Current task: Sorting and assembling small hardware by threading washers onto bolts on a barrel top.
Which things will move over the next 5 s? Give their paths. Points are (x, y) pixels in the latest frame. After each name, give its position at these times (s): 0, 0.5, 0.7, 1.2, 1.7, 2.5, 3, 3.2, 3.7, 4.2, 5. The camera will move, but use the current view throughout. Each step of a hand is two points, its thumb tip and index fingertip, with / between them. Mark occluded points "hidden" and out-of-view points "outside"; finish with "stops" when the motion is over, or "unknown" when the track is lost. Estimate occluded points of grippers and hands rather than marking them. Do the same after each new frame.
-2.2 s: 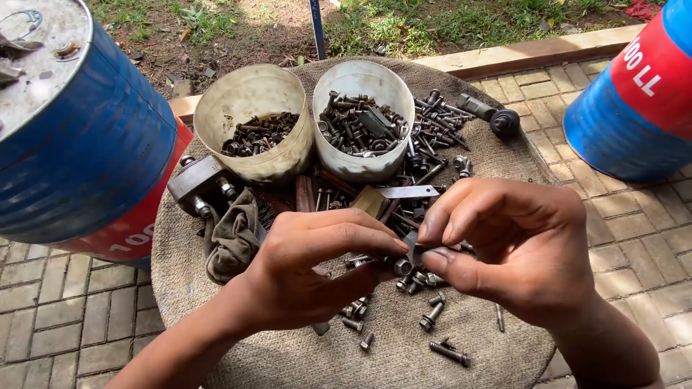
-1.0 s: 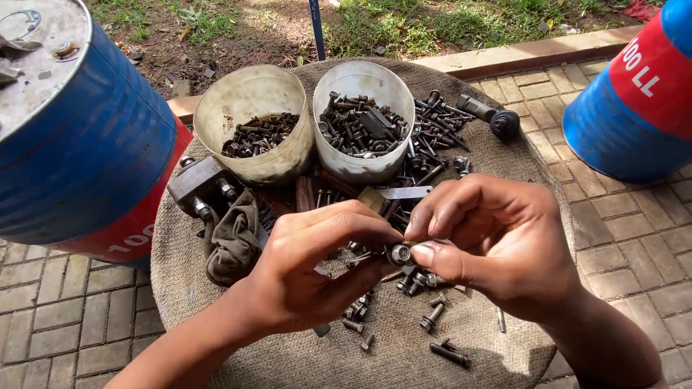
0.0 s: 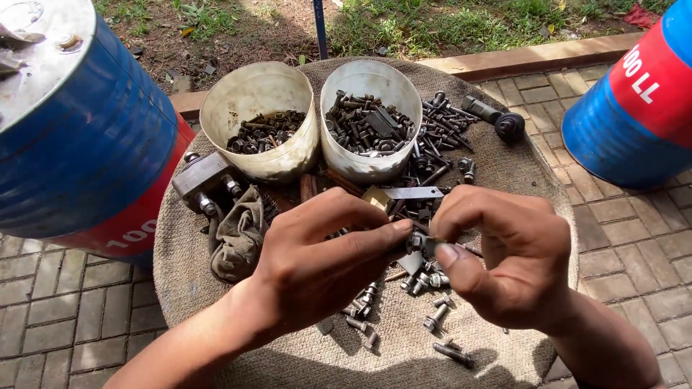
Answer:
steel bolt with flanged head: (415, 241) (413, 248) (411, 245) (409, 248) (411, 253) (404, 246) (406, 254) (409, 256) (406, 256) (401, 250) (402, 246)
small dark piece of sandpaper: (430, 244) (426, 251) (430, 258) (418, 251) (417, 251) (424, 257) (413, 248) (415, 248) (413, 251) (410, 245) (409, 244)
left hand: (396, 248)/(409, 228) (396, 248)/(406, 234) (394, 248)/(399, 238) (395, 259)/(390, 254) (399, 267)/(391, 264) (396, 262)/(391, 250) (397, 267)/(398, 257) (400, 270)/(401, 259) (395, 268)/(388, 263) (389, 261)/(385, 260) (390, 254)/(394, 246)
right hand: (441, 243)/(441, 244) (435, 253)/(438, 257) (436, 254)/(443, 259) (428, 250)/(431, 256) (426, 253)/(426, 258) (435, 249)/(435, 260) (423, 248)/(424, 253) (423, 249)/(423, 252) (420, 253)/(421, 254) (415, 252)/(424, 256) (421, 246)/(421, 253)

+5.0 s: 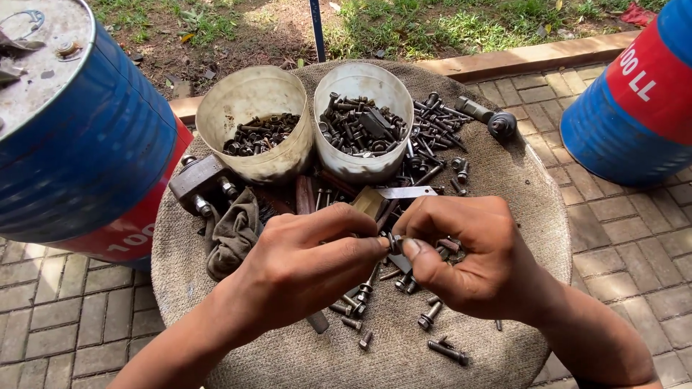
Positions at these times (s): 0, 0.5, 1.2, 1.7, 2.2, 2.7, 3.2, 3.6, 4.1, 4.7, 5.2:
steel bolt with flanged head: (391, 243) (392, 244) (378, 249) (375, 235) (382, 243) (377, 246) (396, 240) (394, 238) (388, 253) (380, 243) (390, 240)
small dark piece of sandpaper: (399, 241) (401, 240) (409, 241) (406, 237) (413, 236) (415, 232) (404, 236) (403, 231) (413, 214) (397, 230) (398, 234)
left hand: (379, 251)/(383, 243) (376, 257)/(383, 247) (385, 257)/(388, 234) (388, 246)/(391, 232) (398, 253)/(397, 238) (394, 248)/(390, 235) (384, 253)/(391, 243) (381, 245)/(390, 238) (387, 246)/(391, 239) (376, 238)/(380, 227) (381, 242)/(387, 240)
right hand: (410, 242)/(411, 250) (406, 248)/(417, 257) (412, 248)/(426, 258) (417, 242)/(427, 257) (419, 241)/(426, 253) (424, 232)/(429, 246) (407, 239)/(417, 254) (408, 239)/(415, 253) (417, 221)/(422, 227) (400, 237)/(405, 234) (402, 235)/(407, 244)

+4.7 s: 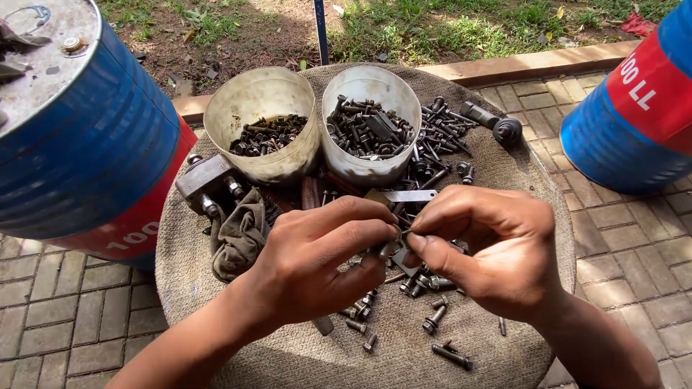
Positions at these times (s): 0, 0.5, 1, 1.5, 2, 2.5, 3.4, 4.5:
steel bolt with flanged head: (389, 247) (399, 245) (398, 252) (396, 259) (395, 266) (388, 256) hidden (395, 261)
small dark piece of sandpaper: (405, 234) (407, 239) (407, 235) (411, 231) (413, 227) (402, 244) (417, 248) (414, 238)
left hand: (385, 242)/(390, 231) (390, 247)/(396, 245) (395, 255)/(405, 250) (399, 262)/(410, 246) (395, 264)/(402, 251) (393, 261)/(396, 240) (378, 268)/(399, 245) (380, 263)/(396, 237)
right hand: (409, 241)/(413, 239) (411, 239)/(416, 249) (415, 234)/(416, 241) (414, 233)/(417, 238) (421, 218)/(412, 220) (399, 258)/(404, 241) (419, 257)/(426, 252) (422, 251)/(421, 233)

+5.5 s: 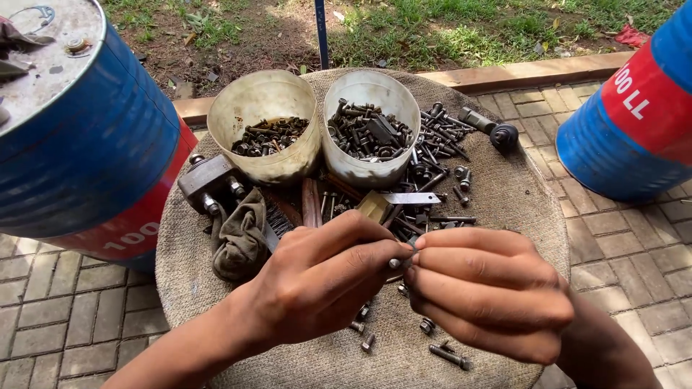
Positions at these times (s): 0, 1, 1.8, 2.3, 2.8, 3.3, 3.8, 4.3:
steel bolt with flanged head: (398, 263) hidden (388, 243) (390, 242) (391, 241) (393, 241) hidden hidden
small dark piece of sandpaper: (412, 257) (411, 233) (402, 232) (406, 235) (408, 235) (410, 234) hidden hidden
left hand: (386, 266)/(404, 244) (380, 234)/(392, 219) (381, 245)/(395, 227) (381, 247)/(397, 223) (384, 249)/(403, 224) (384, 244)/(399, 229) (390, 255)/(415, 240) (390, 274)/(423, 251)
right hand: (417, 307)/(419, 306) (412, 240)/(423, 230) (401, 238)/(403, 235) (407, 245)/(410, 235) (407, 243)/(412, 238) (416, 236)/(426, 236) (408, 264)/(418, 255) (407, 254)/(422, 258)

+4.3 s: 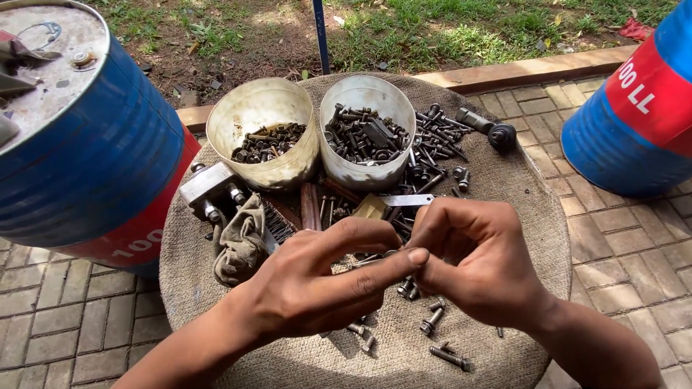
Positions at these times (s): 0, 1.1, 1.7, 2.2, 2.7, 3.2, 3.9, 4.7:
left hand: (384, 277)/(415, 254) (383, 274)/(419, 256) (380, 265)/(418, 251) (382, 266)/(415, 246) (382, 269)/(413, 251) (376, 266)/(407, 248) (377, 237)/(396, 212) (377, 239)/(388, 221)
right hand: (400, 257)/(416, 261) (411, 276)/(424, 272) (408, 266)/(424, 264) (403, 268)/(425, 266) (405, 274)/(417, 276) (408, 269)/(425, 262) (379, 243)/(387, 234) (374, 241)/(388, 229)

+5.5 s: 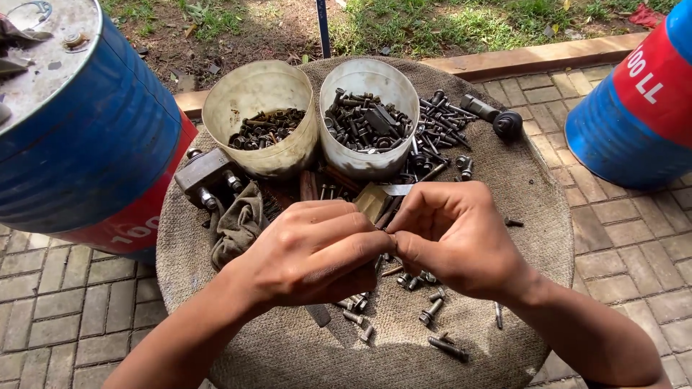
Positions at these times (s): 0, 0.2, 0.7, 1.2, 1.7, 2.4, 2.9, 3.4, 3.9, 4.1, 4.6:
steel bolt with flanged head: hidden hidden hidden hidden hidden (383, 249) (381, 228) (393, 228) (396, 230) (394, 226) (382, 212)
small dark piece of sandpaper: hidden hidden hidden hidden hidden hidden (392, 228) (401, 220) (404, 231) (402, 217) (391, 216)
left hand: (381, 266)/(389, 239) (379, 267)/(397, 241) (378, 277)/(392, 253) (382, 279)/(382, 263) (386, 279)/(383, 265) (371, 286)/(383, 263) (385, 235)/(385, 215) (386, 233)/(386, 216) (385, 235)/(389, 221) (386, 232)/(389, 215) (381, 226)/(378, 209)
right hand: (382, 240)/(396, 240) (380, 241)/(399, 239) (378, 253)/(397, 253) (376, 260)/(398, 260) (381, 249)/(403, 252) (373, 262)/(375, 250) (393, 232)/(384, 218) (398, 223)/(406, 214) (401, 232)/(415, 225) (397, 222)/(402, 208) (390, 231)/(395, 215)

